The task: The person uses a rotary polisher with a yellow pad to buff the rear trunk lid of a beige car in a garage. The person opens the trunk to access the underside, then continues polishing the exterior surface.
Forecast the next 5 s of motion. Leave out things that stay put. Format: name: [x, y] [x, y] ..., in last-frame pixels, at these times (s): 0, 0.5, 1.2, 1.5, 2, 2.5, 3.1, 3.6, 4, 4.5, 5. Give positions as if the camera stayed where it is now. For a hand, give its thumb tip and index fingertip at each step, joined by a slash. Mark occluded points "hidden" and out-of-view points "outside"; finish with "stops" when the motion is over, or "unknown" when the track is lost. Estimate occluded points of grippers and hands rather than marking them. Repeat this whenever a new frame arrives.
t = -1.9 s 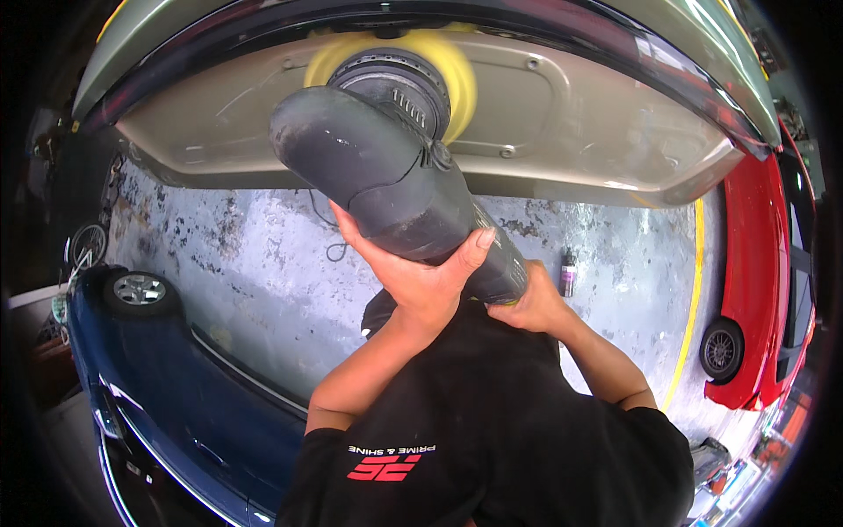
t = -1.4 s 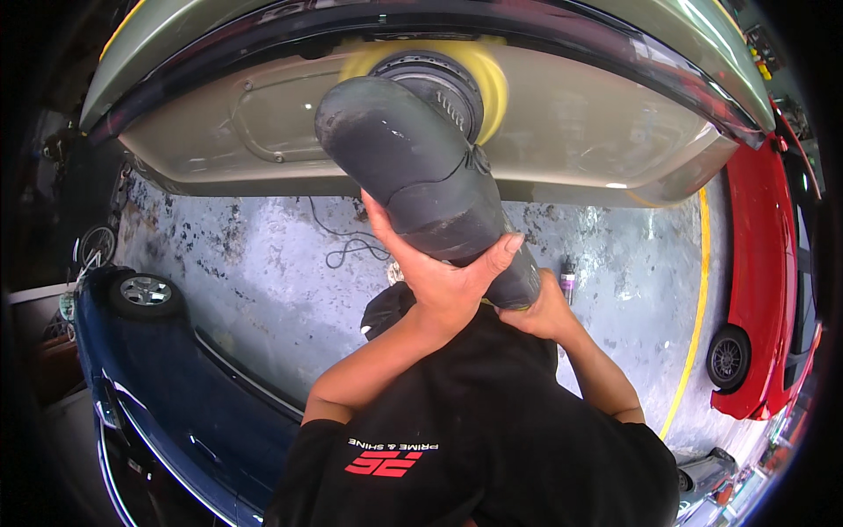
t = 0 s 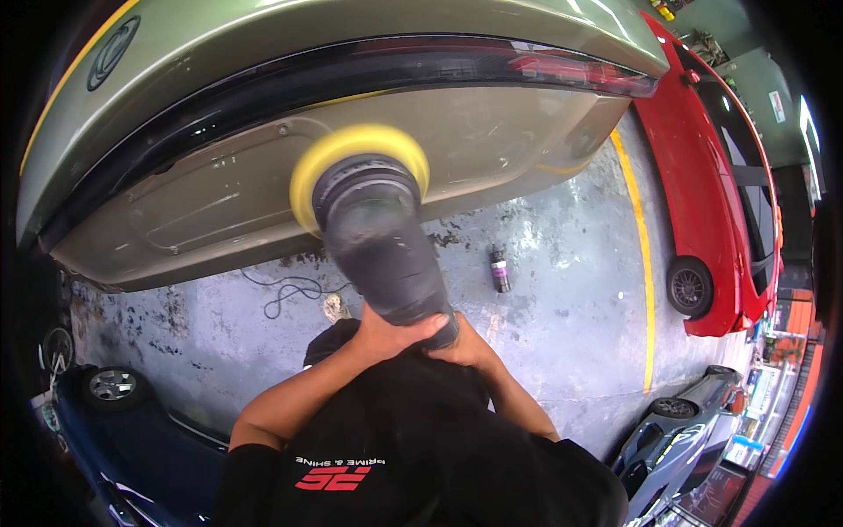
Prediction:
dark gray polisher with yellow pad: [379, 244] [369, 288] [383, 233] [272, 256] [317, 236] [259, 272] [193, 311] [177, 270] [129, 325] [130, 336] [131, 333]
left hand: [452, 318]/[446, 275] [434, 353]/[428, 311] [408, 335]/[397, 281] [334, 328]/[326, 276] [332, 339]/[322, 274] [293, 344]/[284, 283] [200, 346]/[200, 290] [172, 330]/[183, 278] [147, 351]/[152, 296] [148, 362]/[151, 310] [155, 364]/[155, 308]
right hand: [427, 353]/[423, 325] [435, 379]/[430, 359] [401, 360]/[397, 333] [371, 351]/[369, 326] [343, 352]/[340, 326] [347, 365]/[346, 340] [298, 372]/[298, 345] [274, 365]/[277, 339] [189, 316]/[188, 270] [144, 252]/[152, 228] [149, 248]/[152, 228]

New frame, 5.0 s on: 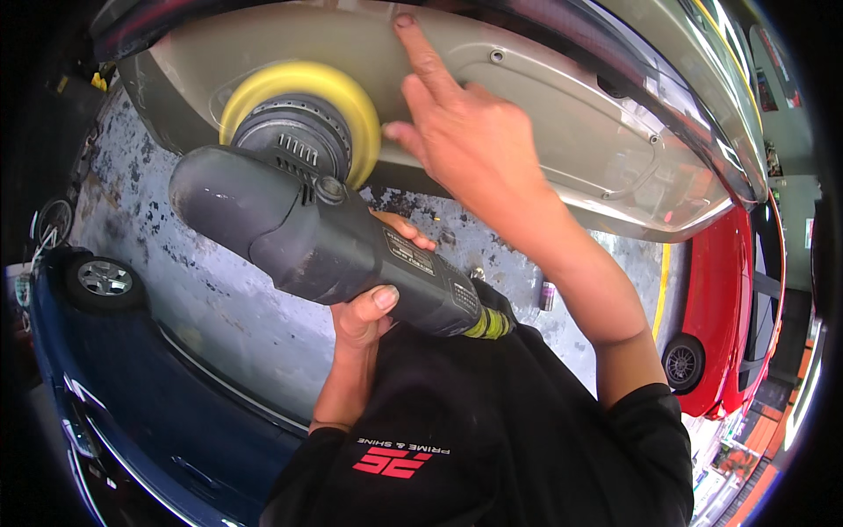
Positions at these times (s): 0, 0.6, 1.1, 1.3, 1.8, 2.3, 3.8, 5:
dark gray polisher with yellow pad: [323, 237] [301, 263] [310, 262] [311, 264] [306, 268] [296, 279] [303, 288] [290, 319]
beige car trunk lid: [586, 99] [586, 99] [586, 99] [586, 99] [586, 99] [586, 99] [586, 99] [608, 95]
left hand: [393, 296]/[387, 215] [380, 327]/[356, 233] [382, 329]/[359, 234] [389, 335]/[368, 238] [386, 339]/[358, 236] [381, 342]/[341, 237] [386, 347]/[348, 246] [397, 382]/[327, 271]
right hand: [407, 135]/[442, 117] [449, 105]/[470, 30] [490, 115]/[511, 43] [500, 119]/[516, 47] [464, 91]/[478, 43] [471, 74]/[451, 26] [469, 133]/[467, 98] [502, 217]/[528, 187]

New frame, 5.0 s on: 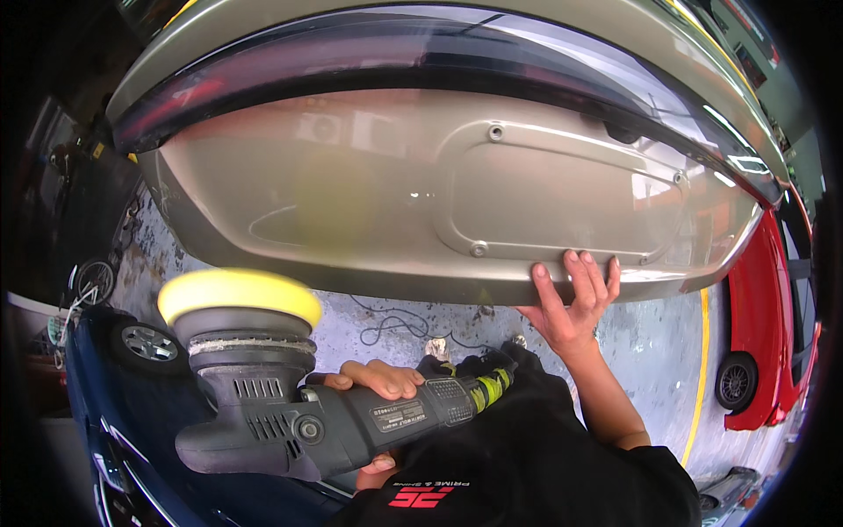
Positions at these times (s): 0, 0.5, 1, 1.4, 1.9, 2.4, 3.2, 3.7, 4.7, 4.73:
dark gray polisher with yellow pad: [306, 415] [303, 406] [300, 397] [309, 376] [310, 351] [333, 362] [636, 279] [557, 302] [527, 310] [534, 308]
beige car trunk lid: [599, 152] [605, 152] [601, 152] [577, 142] [506, 162] [495, 168] [520, 175] stops
left hand: [403, 467]/[336, 377] [396, 465]/[331, 364] [385, 457]/[328, 356] [375, 453]/[343, 344] [372, 430]/[349, 329] [397, 423]/[381, 329] [668, 322]/[641, 293] [598, 317]/[548, 308] [532, 324]/[466, 339] [543, 324]/[473, 339]
right hand: [512, 301]/[533, 269] [522, 311]/[540, 274] [518, 312]/[529, 273] [502, 292]/[505, 264] [463, 269]/[463, 242] [457, 285]/[460, 245] [639, 358]/[642, 346] [610, 358]/[610, 335] [592, 346]/[596, 322] [599, 345]/[602, 322]

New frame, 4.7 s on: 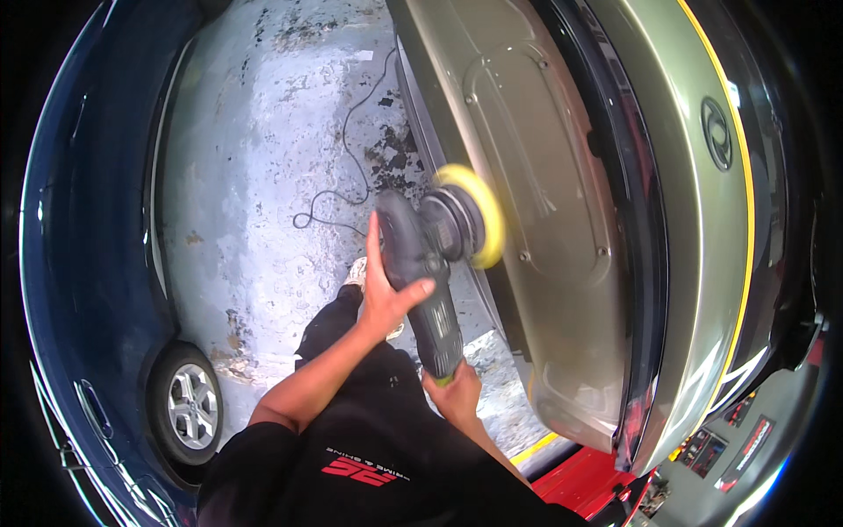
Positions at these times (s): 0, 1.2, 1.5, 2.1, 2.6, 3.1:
dark gray polisher with yellow pad: [428, 261] [370, 71] [348, 28] [367, 80] [399, 173] [431, 262]
left hand: [423, 265]/[367, 203] [363, 50]/[330, 15] outside [359, 51]/[328, 20] [393, 162]/[346, 103] [431, 274]/[380, 205]
right hand: [417, 364]/[442, 355] [350, 205]/[360, 214] [338, 130]/[350, 135] [354, 207]/[365, 203] [390, 300]/[400, 292] [424, 365]/[432, 351]

